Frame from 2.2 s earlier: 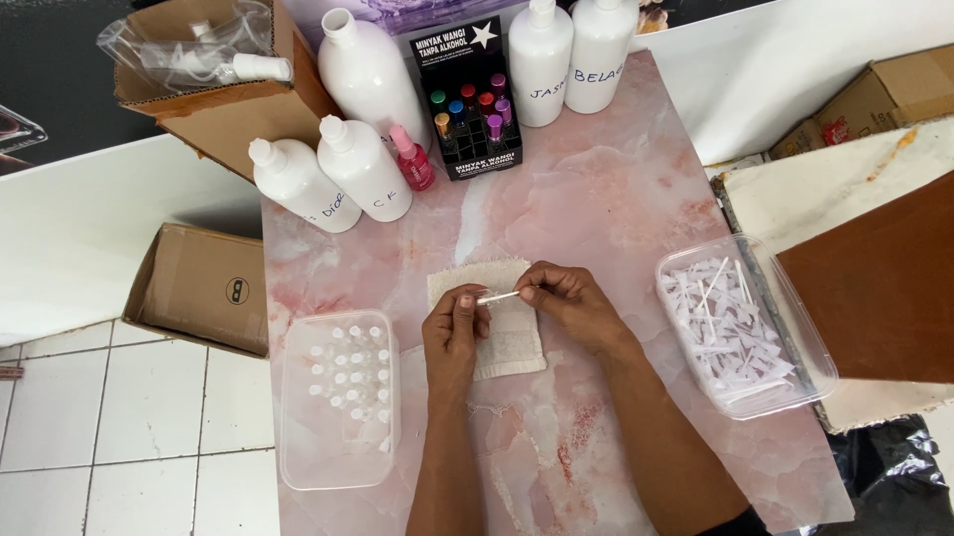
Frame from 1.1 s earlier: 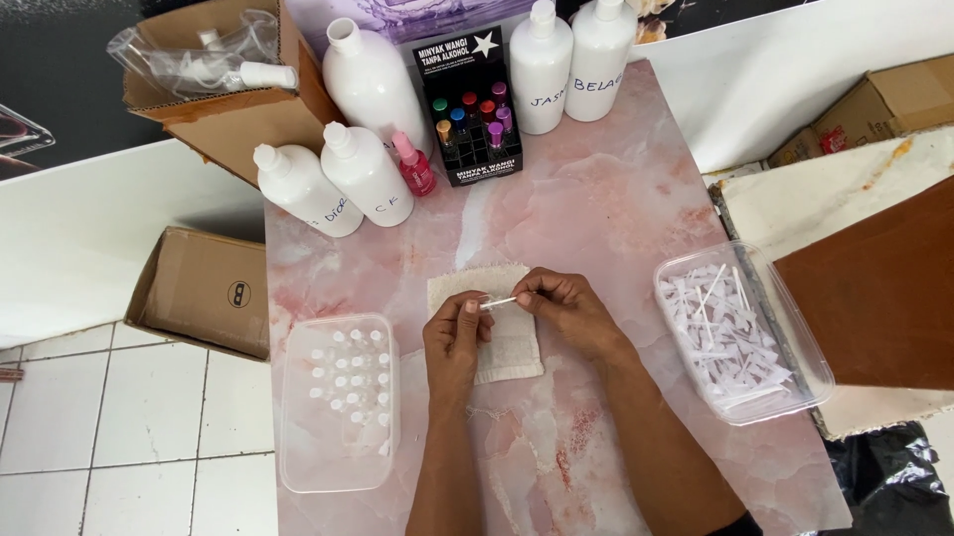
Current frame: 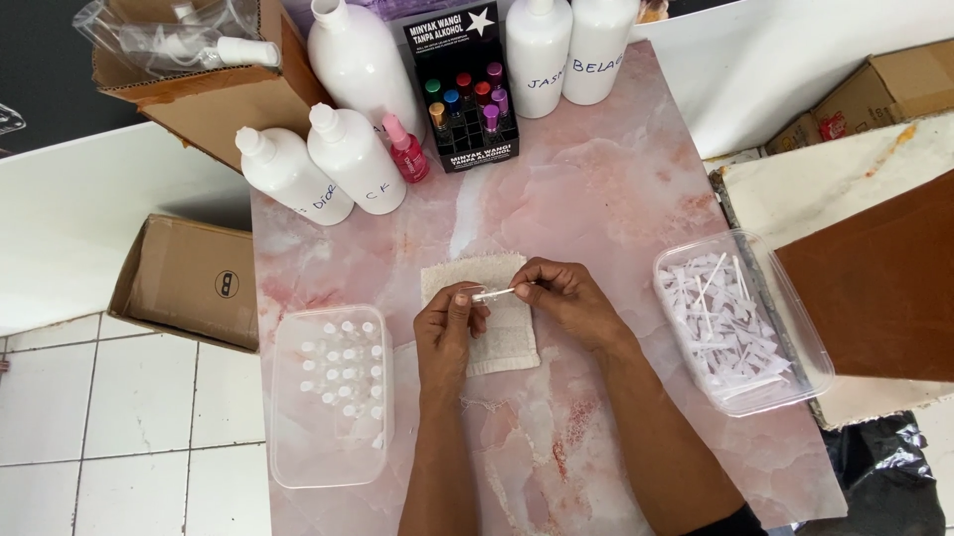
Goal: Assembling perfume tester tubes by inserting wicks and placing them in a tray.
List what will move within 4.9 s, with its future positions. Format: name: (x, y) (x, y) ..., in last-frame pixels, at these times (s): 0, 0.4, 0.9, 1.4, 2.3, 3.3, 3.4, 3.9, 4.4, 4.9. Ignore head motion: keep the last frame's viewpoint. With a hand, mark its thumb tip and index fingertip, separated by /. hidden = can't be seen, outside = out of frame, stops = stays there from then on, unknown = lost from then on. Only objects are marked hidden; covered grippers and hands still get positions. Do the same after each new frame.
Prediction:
left hand: (461, 290)/(482, 287) (486, 301)/(482, 279) (488, 302)/(479, 279) (479, 291)/(478, 280) (467, 284)/(483, 282) (462, 293)/(461, 273) (462, 293)/(466, 276) (445, 293)/(443, 257) (465, 295)/(472, 277) (450, 288)/(481, 285)
right hand: (514, 288)/(511, 289) (517, 279)/(513, 281) (521, 277)/(510, 272) (524, 268)/(513, 260) (513, 277)/(513, 264) (518, 286)/(509, 284) (520, 287)/(510, 284) (509, 292)/(499, 291) (518, 288)/(509, 289) (510, 291)/(501, 292)

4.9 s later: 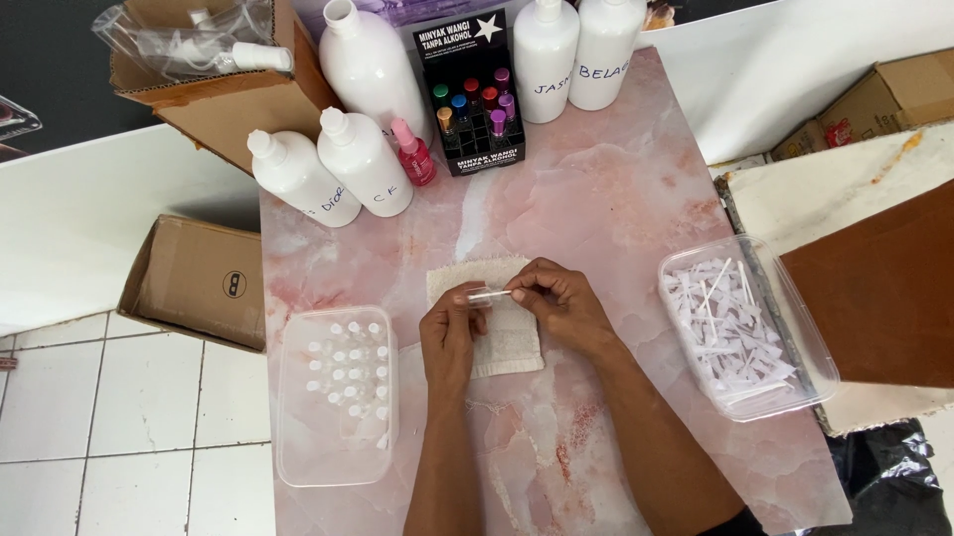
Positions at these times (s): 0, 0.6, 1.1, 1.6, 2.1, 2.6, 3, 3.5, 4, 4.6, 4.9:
left hand: (456, 289)/(486, 286) (463, 295)/(466, 279) (467, 294)/(459, 267) (465, 294)/(468, 275) (466, 289)/(486, 287) (478, 299)/(481, 279) (462, 291)/(480, 283) (474, 299)/(479, 286) (454, 290)/(474, 274) (472, 291)/(491, 284) (485, 295)/(492, 281)
right hand: (514, 293)/(505, 293) (523, 288)/(513, 290) (515, 286)/(507, 285) (526, 286)/(517, 286) (514, 291)/(506, 292) (517, 279)/(507, 276) (514, 286)/(501, 293) (521, 291)/(513, 297) (519, 288)/(511, 293) (510, 282)/(505, 278) (511, 279)/(504, 272)

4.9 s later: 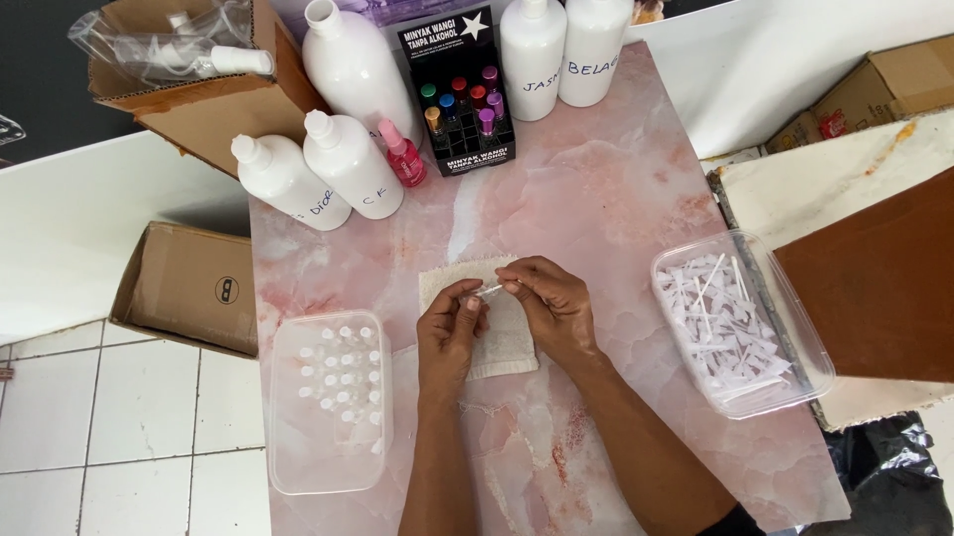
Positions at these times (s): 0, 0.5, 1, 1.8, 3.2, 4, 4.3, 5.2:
white cotton swab: (493, 289) (500, 293) (494, 292) (495, 289) (513, 281) (503, 294) (506, 293) (515, 289)
small clear glass vial: (479, 295) (485, 304) (485, 302) (483, 302) (482, 304) (494, 310) (489, 309) (486, 301)
left hand: (475, 298)/(482, 284) (504, 310)/(489, 294) (499, 308)/(489, 289) (496, 306)/(488, 289) (502, 309)/(487, 293) (484, 309)/(502, 292) (496, 310)/(498, 290) (492, 311)/(483, 294)
right hand: (501, 282)/(493, 274) (504, 283)/(507, 275) (491, 295)/(495, 293) (497, 284)/(501, 287) (519, 261)/(528, 257) (510, 280)/(504, 277) (509, 280)/(507, 275) (522, 268)/(520, 260)

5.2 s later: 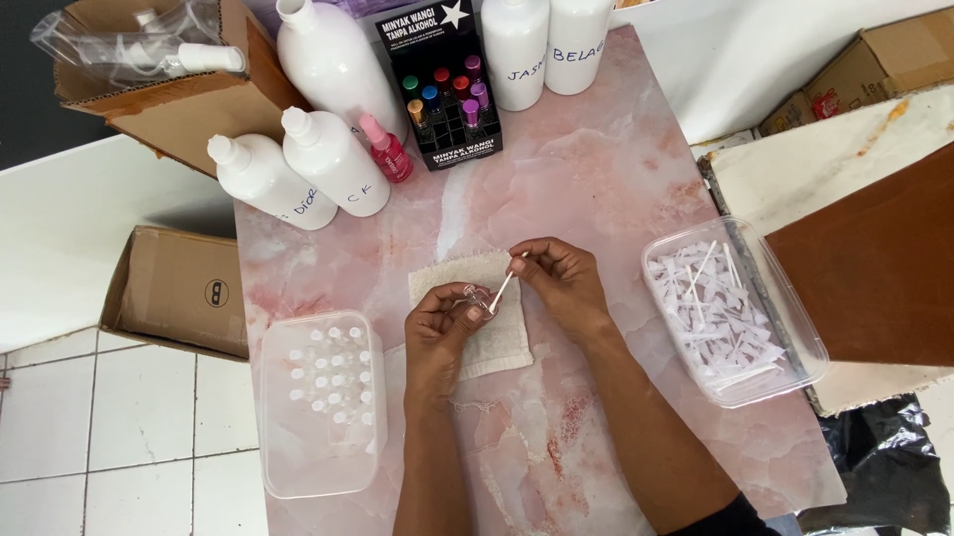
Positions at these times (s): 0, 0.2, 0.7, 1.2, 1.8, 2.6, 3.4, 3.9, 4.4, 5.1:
white cotton swab: (505, 283) (527, 274) (542, 277) (556, 279) stops
small clear glass vial: (475, 296) (465, 293) (444, 286) (435, 304) (436, 315) hidden (450, 333) (446, 342) (443, 349) (439, 358)
small cream cloth: (490, 325) (490, 325) (490, 325) (467, 302) (455, 353) (442, 385) (447, 369) (437, 383) (445, 398) (450, 388)
left hand: (482, 307)/(473, 290) (471, 299)/(462, 280) (461, 295)/(446, 278) (451, 298)/(430, 291) (448, 324)/(435, 310) (447, 328)/(455, 320) (461, 338)/(447, 312) (466, 336)/(442, 308) (427, 345)/(441, 311) (460, 347)/(461, 342)
right hand: (512, 262)/(510, 253) (527, 250)/(519, 240) (553, 253)/(548, 242) (456, 353)/(455, 334) (490, 302)/(470, 312) (463, 332)/(453, 317) (468, 333)/(452, 327) (459, 336)/(452, 326) (476, 332)/(465, 320) (478, 345)/(465, 294)

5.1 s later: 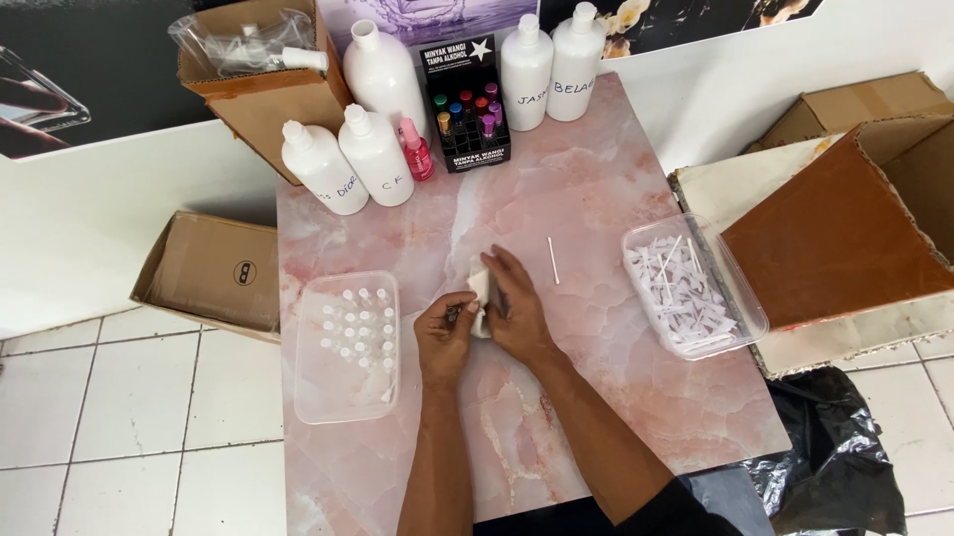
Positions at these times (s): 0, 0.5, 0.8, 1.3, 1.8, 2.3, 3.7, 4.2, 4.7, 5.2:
small clear glass vial: (456, 308) (459, 304) (444, 295) (468, 287) (473, 288) (483, 278) (478, 284) (486, 292) (474, 288) (475, 285)
small cream cloth: (479, 292) (492, 285) (488, 283) (486, 284) (492, 304) (498, 298) (496, 292) (501, 283) (489, 283) (488, 300)
left hand: (475, 300)/(475, 296) (452, 299)/(477, 293) (435, 302)/(440, 271) (481, 292)/(471, 276) (486, 290)/(476, 278) (486, 289)/(484, 266) (488, 290)/(472, 272) (494, 294)/(488, 279) (489, 291)/(480, 277) (475, 283)/(478, 274)
right hand: (488, 303)/(482, 254) (512, 278)/(500, 264) (513, 282)/(494, 270) (500, 292)/(494, 260) (494, 296)/(482, 274) (500, 284)/(490, 274) (491, 294)/(480, 292) (505, 287)/(489, 284) (493, 282)/(479, 277) (485, 296)/(482, 271)

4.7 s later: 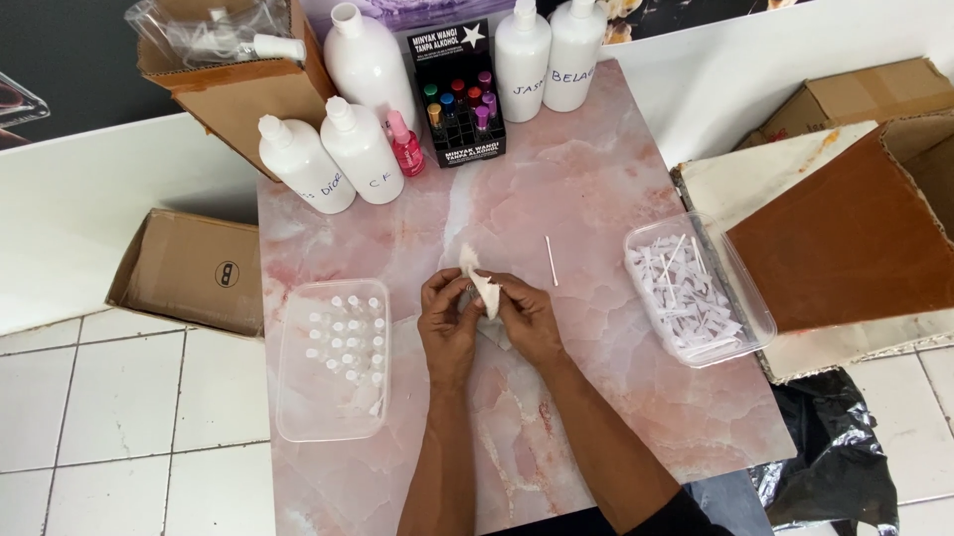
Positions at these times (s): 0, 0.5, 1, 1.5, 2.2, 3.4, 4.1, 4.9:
small clear glass vial: (467, 295) (469, 292) (470, 289) (445, 291) (435, 295) (473, 292) (481, 277) (492, 309)
small cream cloth: (483, 290) (482, 308) (482, 310) (498, 304) (508, 331) (501, 351) stops
left hand: (483, 298)/(473, 283) (468, 290)/(471, 280) (469, 291)/(470, 282) (451, 288)/(445, 281) (436, 294)/(433, 282) (477, 293)/(472, 283) (481, 294)/(468, 274) (477, 307)/(471, 286)
right hand: (487, 288)/(472, 283) (478, 302)/(475, 276) (488, 294)/(475, 289) (516, 288)/(502, 287) (495, 373)/(495, 341) (497, 304)/(492, 285) (485, 281)/(482, 261) (506, 321)/(500, 312)

